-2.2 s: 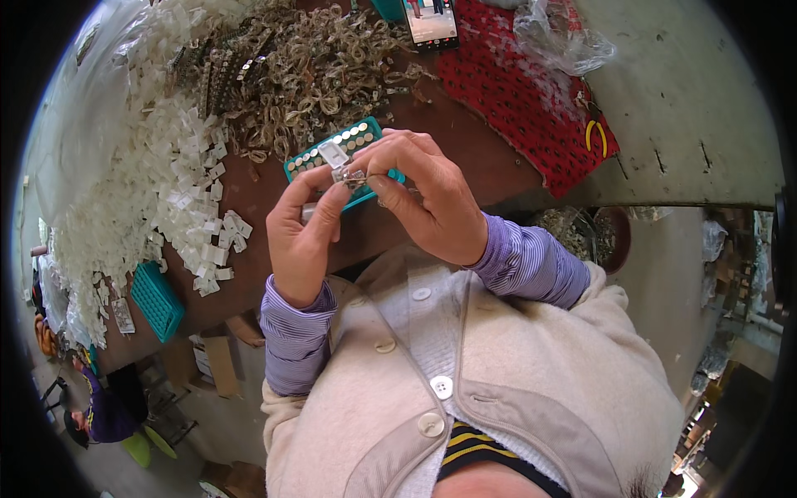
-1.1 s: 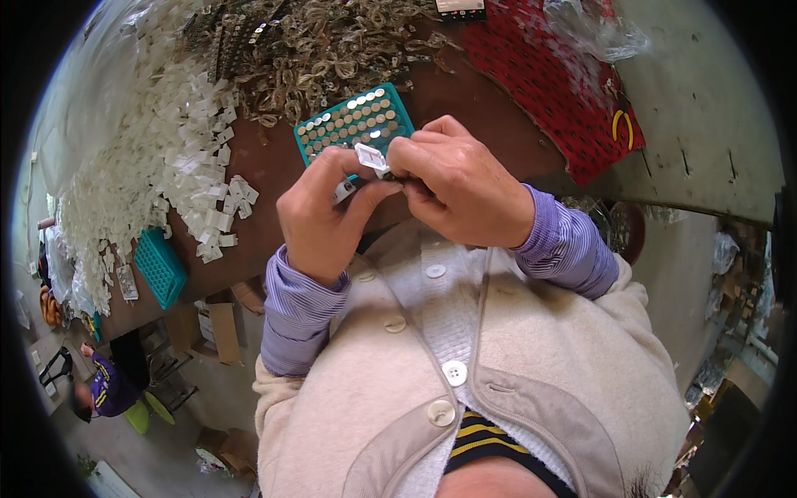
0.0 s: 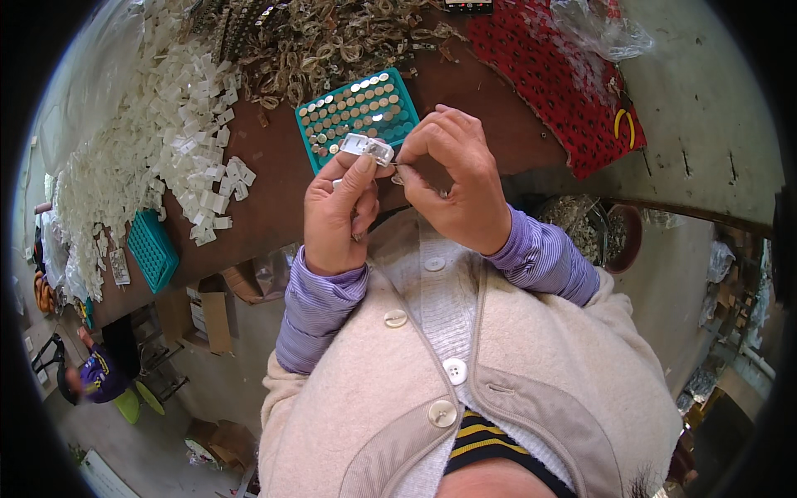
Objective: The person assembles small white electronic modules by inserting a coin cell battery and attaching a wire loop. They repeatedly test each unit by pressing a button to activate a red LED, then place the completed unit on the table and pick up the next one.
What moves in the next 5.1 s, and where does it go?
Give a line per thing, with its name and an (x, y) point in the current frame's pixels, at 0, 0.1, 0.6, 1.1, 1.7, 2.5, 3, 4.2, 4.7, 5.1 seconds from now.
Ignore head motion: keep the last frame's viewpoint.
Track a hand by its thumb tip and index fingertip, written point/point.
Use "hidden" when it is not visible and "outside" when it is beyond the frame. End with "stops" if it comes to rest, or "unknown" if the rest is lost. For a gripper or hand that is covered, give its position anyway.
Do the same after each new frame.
white hinged battery case: (367, 149) (367, 147) (357, 153) (376, 152) (355, 155) (365, 152) (376, 155) (360, 132) (360, 143) (379, 143)
white hinged battery case: (337, 184) (338, 186) (329, 191) (344, 190) (329, 200) (333, 191) (346, 202) (336, 182) (333, 192) (350, 198)
coiled LED wire with circuit board: (401, 177) (430, 178) (437, 178) (448, 187) (436, 188) (435, 185) hidden (393, 171) (390, 186) (406, 192)
left hand: (365, 160)/(374, 157) (372, 165)/(376, 162) (361, 168)/(368, 156) (383, 170)/(380, 173) (369, 172)/(358, 168) (370, 169)/(371, 165) (376, 182)/(379, 169) (352, 152)/(358, 133) (349, 164)/(360, 144) (377, 174)/(382, 153)
right hand: (411, 171)/(412, 161) (413, 168)/(412, 159) (401, 175)/(406, 163) (414, 173)/(419, 163) (402, 180)/(404, 171) (405, 172)/(410, 165) (393, 185)/(395, 181) (407, 112)/(415, 106) (419, 133)/(415, 126) (398, 163)/(399, 155)

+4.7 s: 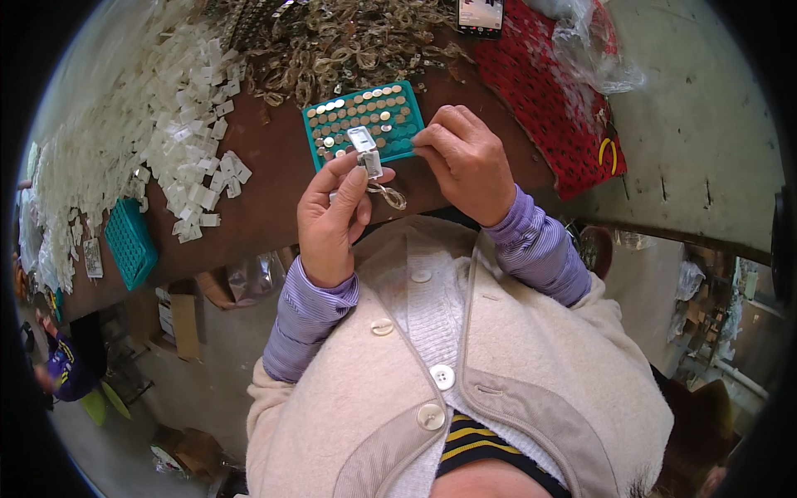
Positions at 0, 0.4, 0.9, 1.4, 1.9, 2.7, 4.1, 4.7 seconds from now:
white hinged battery case: (366, 151) (386, 153) (402, 165) (348, 152) (402, 166) (452, 152) (512, 134) (498, 137)
white hinged battery case: (334, 198) (352, 204) (370, 208) (322, 202) (369, 204) (405, 172) (477, 140) (455, 147)
coiled LED wire with circuit board: (391, 197) (408, 204) (418, 216) (368, 200) (410, 222) (469, 181) (526, 166) (489, 186)
left hand: (354, 170)/(365, 152) (382, 183)/(387, 163) (409, 198)/(405, 174) (353, 177)/(353, 162) (411, 194)/(406, 171) (447, 162)/(443, 149) (508, 138)/(515, 126) (488, 135)/(496, 136)
right hand: (423, 148)/(421, 140) (406, 174)/(410, 166) (422, 182)/(409, 162) (387, 150)/(383, 142) (421, 183)/(421, 173) (465, 175)/(482, 167) (535, 135)/(534, 137) (506, 144)/(519, 141)

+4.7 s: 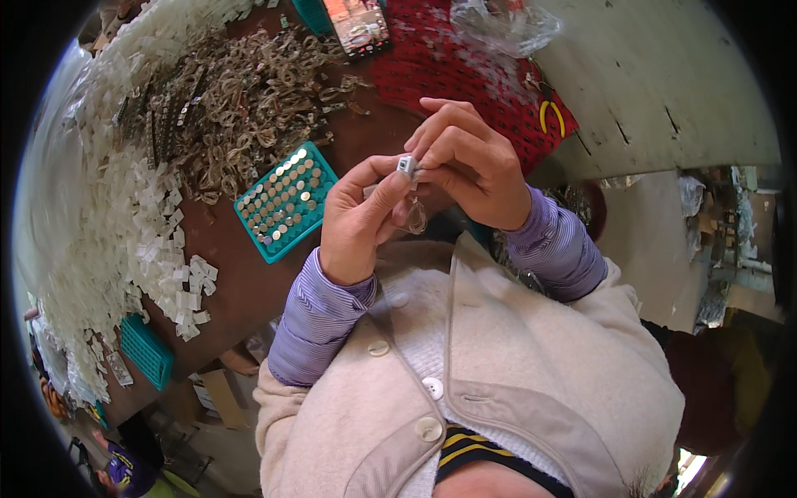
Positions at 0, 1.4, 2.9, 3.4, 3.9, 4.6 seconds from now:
white hinged battery case: (406, 166) (299, 223) (245, 282) (264, 282) (302, 273) (282, 295)
white hinged battery case: hidden hidden (265, 235) (289, 242) (321, 230) (291, 246)
coiled LED wire with circuit board: hidden (349, 183) (331, 273) (360, 296) (346, 281) (329, 264)
left hand: (396, 167)/(408, 162) (333, 184)/(312, 166) (277, 253)/(257, 240) (308, 263)/(280, 254) (337, 250)/(321, 239) (296, 262)/(298, 251)
right hand: (415, 171)/(426, 164) (365, 185)/(368, 172) (299, 241)/(303, 242) (322, 258)/(328, 261) (358, 242)/(358, 237) (324, 236)/(320, 225)

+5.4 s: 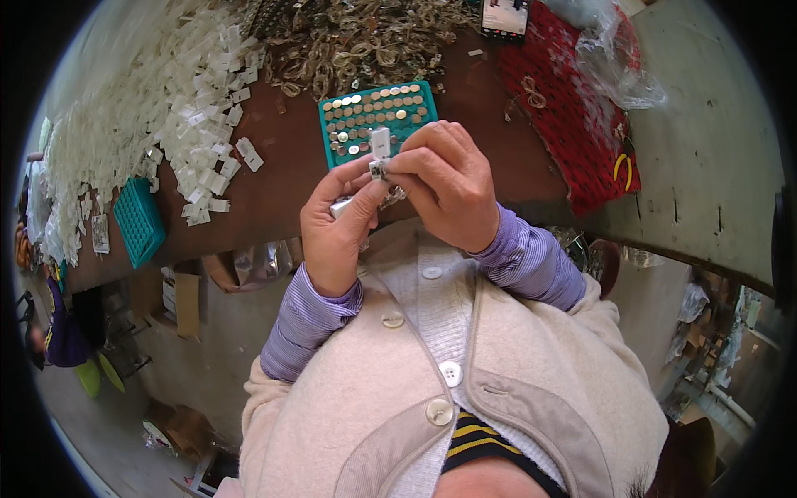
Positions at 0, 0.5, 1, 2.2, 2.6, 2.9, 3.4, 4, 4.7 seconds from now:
white hinged battery case: (340, 208) (332, 209) (346, 206) (363, 214) (358, 216) (360, 216) (363, 218) (355, 216) (376, 217)
white hinged battery case: (380, 153) (369, 162) (375, 164) (395, 177) (395, 175) (394, 179) (396, 184) (394, 181) (412, 181)
coiled LED wire with circuit board: (394, 195) (381, 207) (388, 209) hidden (404, 218) (404, 220) (400, 220) (395, 220) hidden
left hand: (376, 186)/(371, 158) (366, 185)/(372, 172) (383, 190)/(379, 169) (406, 207)/(398, 187) (401, 207)/(395, 182) (400, 209)/(393, 185) (402, 211)/(396, 191) (389, 197)/(393, 183) (414, 204)/(410, 180)
right hand: (398, 175)/(400, 166) (402, 164)/(400, 145) (402, 164)/(397, 148) (411, 194)/(407, 174) (413, 189)/(417, 167) (403, 195)/(407, 177) (413, 199)/(404, 188) (416, 189)/(414, 177) (418, 194)/(421, 177)

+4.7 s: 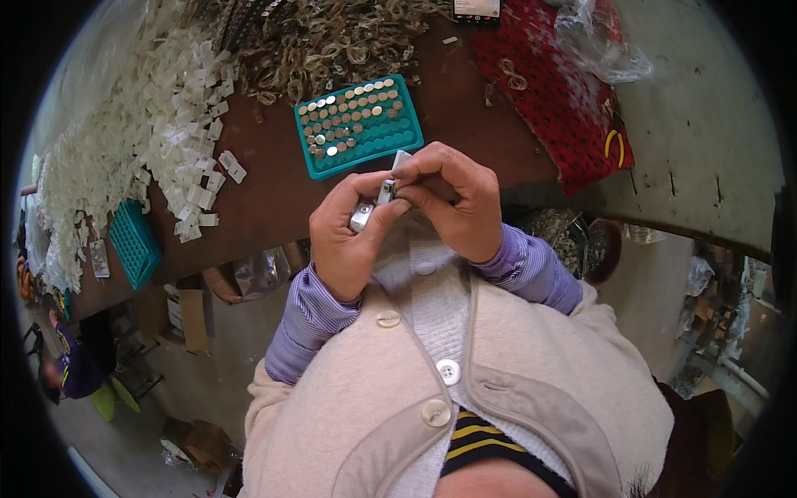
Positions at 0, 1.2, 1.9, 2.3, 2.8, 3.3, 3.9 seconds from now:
white hinged battery case: (361, 217) hidden (448, 125) (475, 128) (437, 133) hidden hidden
white hinged battery case: (394, 177) (499, 141) (494, 107) (521, 125) (491, 127) (436, 125) (385, 139)
coiled LED wire with circuit board: hidden (489, 176) (496, 143) (499, 124) (479, 157) (423, 170) hidden
coiled LED wire with circuit board: (512, 76) (512, 76) (512, 76) (512, 76) (512, 76) (512, 76) (450, 123)
small clear plastic tab: hidden hidden (539, 57) (533, 128) (509, 132) hidden hidden
left hand: (398, 201)/(392, 176) (491, 140)/(492, 145) (497, 119)/(494, 96) (518, 138)/(516, 114) (481, 122)/(490, 115) (429, 92)/(462, 114) (435, 127)/(436, 108)
right hand: (401, 190)/(401, 172) (497, 160)/(517, 143) (546, 59)/(543, 55) (536, 122)/(540, 106) (512, 138)/(529, 134) (507, 90)/(508, 77) (471, 132)/(472, 115)

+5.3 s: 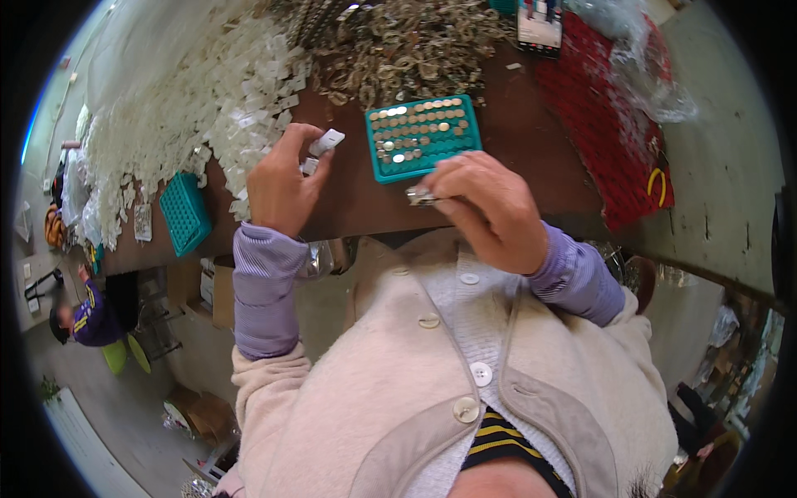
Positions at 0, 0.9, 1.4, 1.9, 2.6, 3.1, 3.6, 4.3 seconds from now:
white hinged battery case: (309, 166) (356, 199) (367, 206) hidden hidden (390, 213) (336, 208) (393, 211)
white hinged battery case: (327, 142) (389, 176) (394, 180) (367, 175) (370, 162) (422, 172) (355, 168) (427, 175)
coiled LED wire with circuit board: (421, 195) (432, 236) (418, 198) (401, 197) (400, 198) (436, 208) (384, 203) (443, 218)
left hand: (324, 154)/(319, 134) (398, 202)/(377, 179) (403, 190)/(401, 180) (371, 193)/(374, 185) (363, 182)/(372, 164) (427, 206)/(420, 177) (359, 187)/(363, 172) (429, 212)/(424, 191)
right hand: (438, 198)/(442, 195) (414, 202)/(413, 198) (432, 200)/(444, 195) (422, 179)/(423, 169) (414, 166)/(409, 159) (438, 194)/(437, 182) (396, 165)/(390, 156) (439, 187)/(448, 182)

